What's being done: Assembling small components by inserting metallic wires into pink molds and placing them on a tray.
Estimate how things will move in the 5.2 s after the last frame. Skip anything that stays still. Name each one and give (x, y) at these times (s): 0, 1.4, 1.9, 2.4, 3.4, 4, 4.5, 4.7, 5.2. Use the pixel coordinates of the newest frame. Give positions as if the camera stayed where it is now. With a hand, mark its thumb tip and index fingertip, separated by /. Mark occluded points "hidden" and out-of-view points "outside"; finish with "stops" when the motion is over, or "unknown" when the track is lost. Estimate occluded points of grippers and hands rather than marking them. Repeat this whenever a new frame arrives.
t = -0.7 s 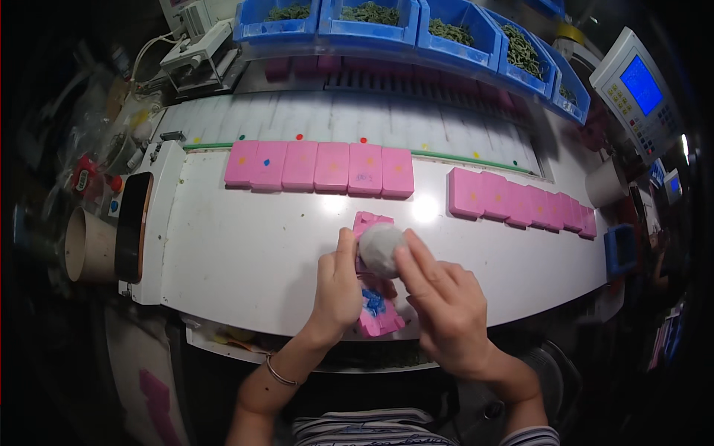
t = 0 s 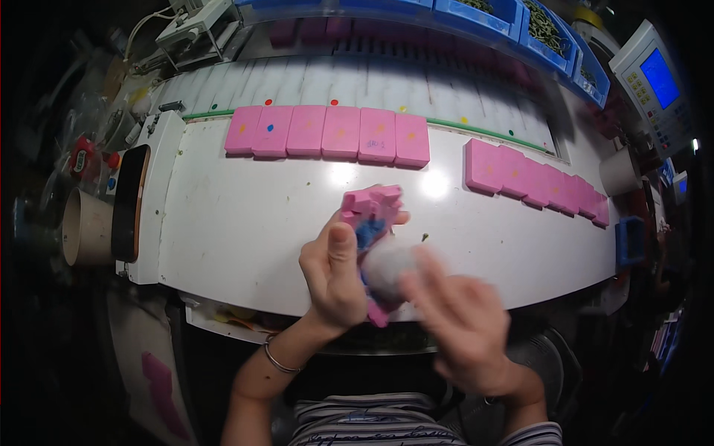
pink two-part mold with blue insert: (371, 240) (257, 120) (217, 70) (219, 53) (219, 53) hidden hidden hidden hidden
gray cloth powder pouch: (390, 269) (472, 244) stops
pink rectangular mold: hidden hidden hidden hidden hidden hidden (442, 84) (351, 186) (145, 329)
left hand: (341, 221)/(383, 208) (224, 82)/(247, 89) (209, 71)/(191, 69) (340, 246)/(336, 236) (362, 81)/(361, 81) (444, 52)/(442, 32) (440, 113)/(439, 65) (362, 242)/(331, 130) (162, 328)/(135, 319)
right hand: (440, 319)/(419, 267) (415, 259)/(419, 227) (386, 267)/(381, 249) (361, 249)/(359, 196) (408, 340)/(395, 314) (413, 322)/(409, 305) (419, 316)/(411, 299) (429, 302)/(418, 289) (421, 282)/(415, 273)

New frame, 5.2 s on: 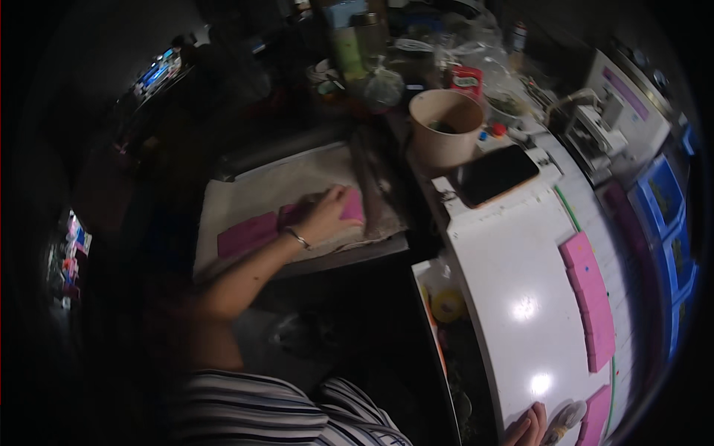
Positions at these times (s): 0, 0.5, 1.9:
left hand: (359, 223)/(348, 188) (266, 252)/(253, 214) (264, 256)/(248, 216)
right hand: (532, 417)/(535, 410) (531, 415)/(535, 408) (359, 282)/(353, 259)

